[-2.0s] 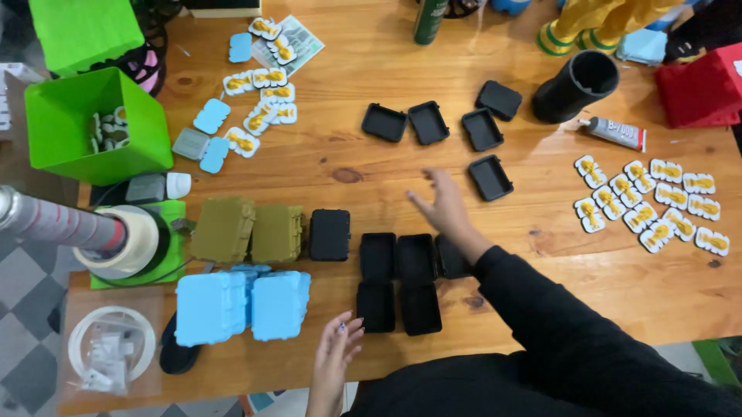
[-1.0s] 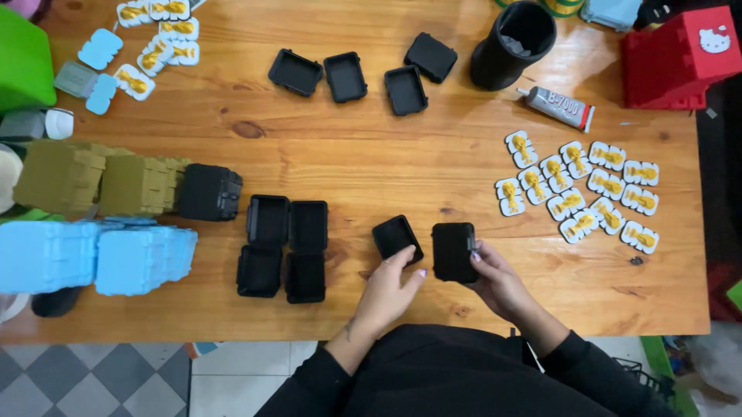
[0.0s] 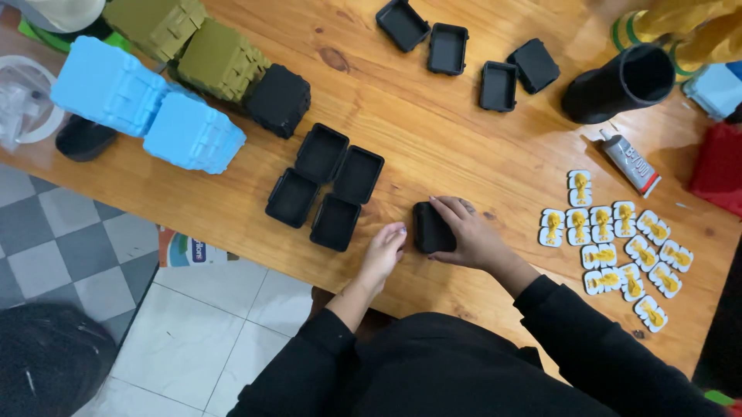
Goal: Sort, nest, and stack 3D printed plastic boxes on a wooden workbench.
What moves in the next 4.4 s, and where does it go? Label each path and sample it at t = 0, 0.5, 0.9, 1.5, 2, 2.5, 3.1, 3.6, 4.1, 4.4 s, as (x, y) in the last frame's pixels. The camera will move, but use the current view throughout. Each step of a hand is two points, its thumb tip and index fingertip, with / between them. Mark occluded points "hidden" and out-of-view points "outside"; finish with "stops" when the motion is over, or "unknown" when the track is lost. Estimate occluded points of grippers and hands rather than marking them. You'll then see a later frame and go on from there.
black plastic box lid: (435, 227) (434, 222) (440, 221) (442, 226) (440, 227) (440, 225) (435, 223) (389, 206) (290, 85) (286, 98)
black plastic box base: (422, 229) (423, 223) (428, 222) (431, 226) (430, 226) (430, 226) (430, 226) (380, 217) (279, 95) hidden
left hand: (404, 232)/(402, 222) (431, 235)/(418, 209) (437, 235)/(419, 208) (415, 230)/(420, 215) (419, 231)/(421, 216) (431, 236)/(425, 218) (433, 235)/(425, 219) (381, 225)/(369, 194) (200, 216)/(214, 199) (237, 224)/(249, 219)
right hand: (432, 260)/(430, 199) (434, 258)/(429, 195) (435, 254)/(442, 192) (435, 257)/(441, 197) (434, 258)/(435, 201) (435, 258)/(432, 201) (437, 260)/(433, 200) (390, 208)/(404, 165) (295, 72)/(312, 74) (323, 74)/(343, 78)

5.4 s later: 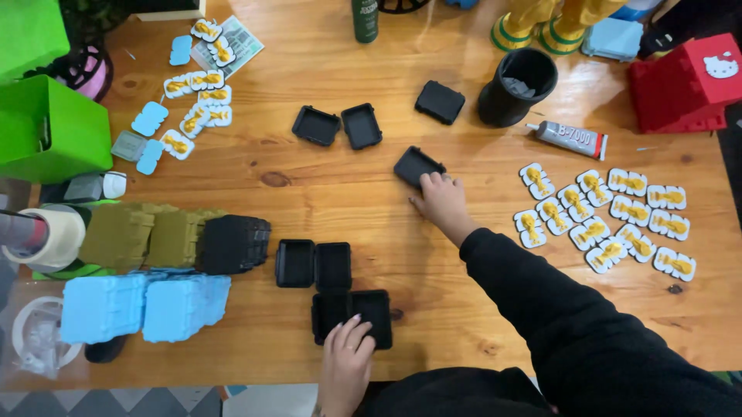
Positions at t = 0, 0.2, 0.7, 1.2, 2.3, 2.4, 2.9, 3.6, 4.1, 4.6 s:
black plastic box lid: (419, 168) (436, 183) (436, 317) (407, 314) (390, 302) (391, 302) (402, 294) (402, 292) (301, 267) (204, 250)
black plastic box base: (371, 317) (409, 288) (407, 280) (407, 280) (401, 296) (402, 297) (413, 298) (408, 294) (324, 264) hidden
left hand: (368, 351)/(371, 341) (412, 315)/(415, 309) (431, 325)/(418, 304) (407, 317)/(392, 300) (397, 314)/(385, 295) (398, 313)/(386, 295) (401, 308)/(392, 293) (394, 301)/(385, 283) (278, 336)/(284, 311) (178, 388)/(206, 368)
right hand: (414, 196)/(427, 185) (435, 205)/(442, 208) (454, 341)/(451, 296) (417, 342)/(401, 283) (402, 329)/(384, 276) (403, 328)/(385, 275) (371, 268)/(372, 242) (414, 283)/(419, 259) (318, 265)/(318, 245) (229, 230)/(265, 212)

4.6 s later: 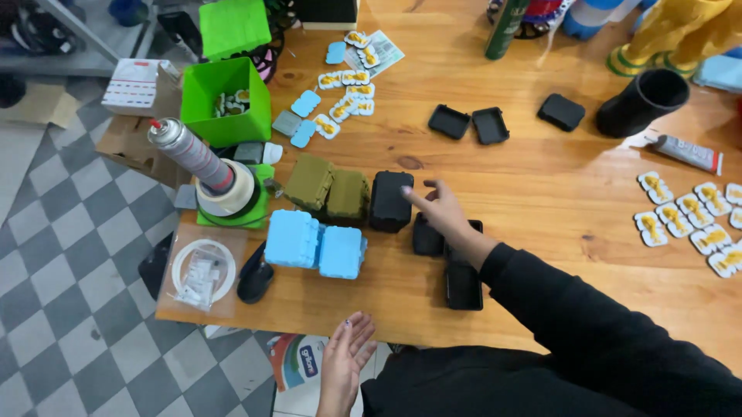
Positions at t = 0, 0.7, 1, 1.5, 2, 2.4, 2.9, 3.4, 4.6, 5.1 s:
black plastic box lid: (489, 125) (489, 125) (503, 142) (594, 254) (573, 270) (549, 255) (542, 262) (537, 258) (542, 259) (419, 280)
black plastic box base: (470, 237) (470, 237) (475, 234) (526, 256) (526, 256) (524, 272) (524, 276) (521, 272) (537, 278) (417, 292)
black plastic box base: (464, 286) (464, 286) (464, 286) (464, 286) (464, 286) (464, 286) (464, 286) (464, 286) (464, 286) (474, 304)
left hand: (346, 326)/(361, 317) (460, 272)/(457, 252) (506, 263)/(492, 245) (569, 269)/(566, 260) (575, 289)/(559, 279) (519, 286)/(512, 280) (531, 291)/(516, 272) (541, 279)/(516, 262) (535, 271)/(520, 256) (431, 282)/(401, 275)
right hand: (413, 191)/(427, 187) (479, 169)/(490, 140) (493, 163)/(508, 157) (613, 255)/(589, 256) (591, 300)/(546, 245) (563, 287)/(528, 236) (558, 291)/(521, 240) (550, 289)/(518, 240) (555, 257)/(551, 246) (487, 303)/(476, 280)

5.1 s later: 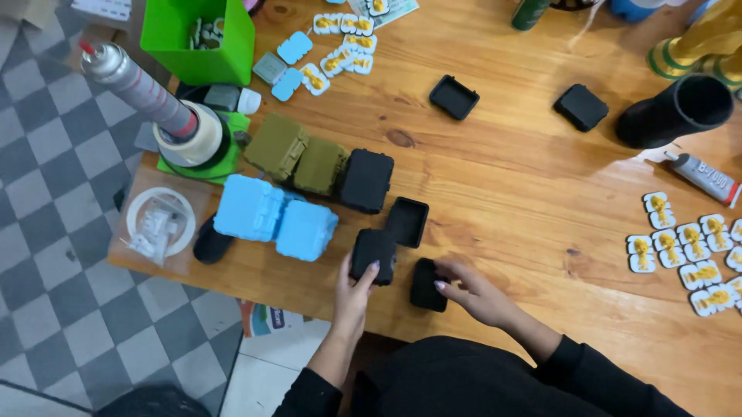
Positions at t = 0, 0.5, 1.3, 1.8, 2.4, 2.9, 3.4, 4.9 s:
black plastic box lid: (373, 255) (357, 243) (374, 228) (366, 239) (360, 240) stops
black plastic box base: (374, 265) (358, 251) hidden hidden hidden hidden hidden hidden
black plastic box lid: (454, 97) (454, 97) (479, 115) (552, 256) (472, 310) (449, 292) (446, 289) (446, 297)
black plastic box base: (429, 285) (432, 280) (435, 283) (435, 283) (435, 283) (432, 289) (438, 290) (446, 310)
left hand: (382, 260)/(357, 247) (354, 252)/(336, 254) (405, 276)/(396, 253) (366, 273)/(387, 251) (463, 322)/(454, 305) (418, 305)/(411, 287) (428, 301)/(423, 281) (434, 296)/(430, 288)
right hand: (438, 288)/(434, 262) (442, 281)/(444, 263) (470, 142)/(477, 136) (565, 271)/(556, 271) (477, 347)/(483, 275) (452, 325)/(451, 261) (445, 318)/(439, 262) (405, 273)/(397, 236)

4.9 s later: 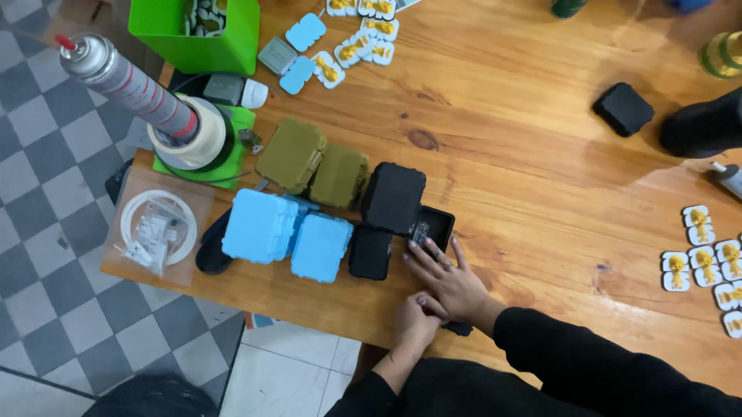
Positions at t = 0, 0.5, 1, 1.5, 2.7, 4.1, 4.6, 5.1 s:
black plastic box lid: (457, 321) (455, 296) (383, 281) (363, 253) (375, 257) stops
black plastic box base: (453, 327) (446, 292) (387, 276) (370, 251) hidden hidden hidden hidden
black plastic box lid: (624, 109) (624, 109) (624, 109) (624, 109) (624, 109) (488, 294) (466, 294) (458, 288)
black plastic box base: (431, 229) (431, 229) (431, 229) (421, 227) (443, 272) (468, 294) (453, 297) (448, 290)
left hand: (443, 318)/(439, 308) (440, 308)/(437, 286) (338, 299)/(349, 295) (366, 287)/(352, 272) (434, 288)/(428, 288) (441, 293)/(445, 285) (441, 302)/(444, 285) (455, 301)/(444, 283)
right hand: (416, 297)/(408, 256) (438, 330)/(462, 261) (388, 306)/(381, 249) (404, 277)/(415, 244) (608, 141)/(652, 106) (493, 335)/(487, 268) (471, 332)/(455, 272) (462, 332)/(446, 271)

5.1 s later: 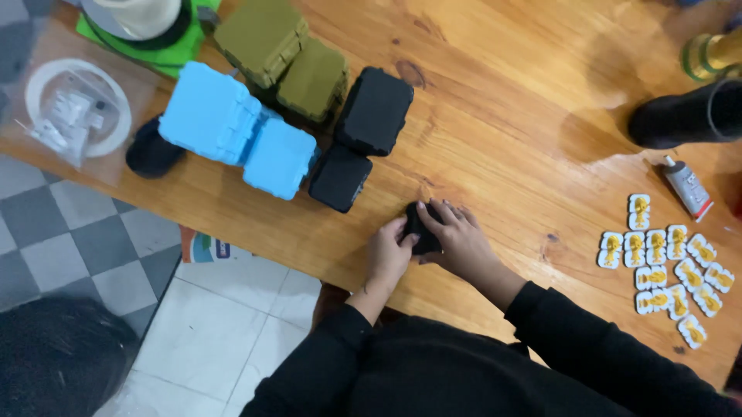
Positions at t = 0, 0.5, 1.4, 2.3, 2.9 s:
black plastic box lid: (423, 228) (417, 225) (433, 245) (370, 189) (367, 171)
black plastic box base: (413, 229) (412, 227) (429, 249) (360, 207) (359, 189)
left hand: (418, 240)/(411, 223) (419, 240)/(413, 227) (425, 243)/(425, 226) (291, 277)/(294, 252) (236, 277)/(244, 262)
right hand: (420, 269)/(416, 207) (411, 258)/(417, 192) (409, 185)/(419, 185) (383, 206)/(386, 210) (381, 195)/(393, 191)

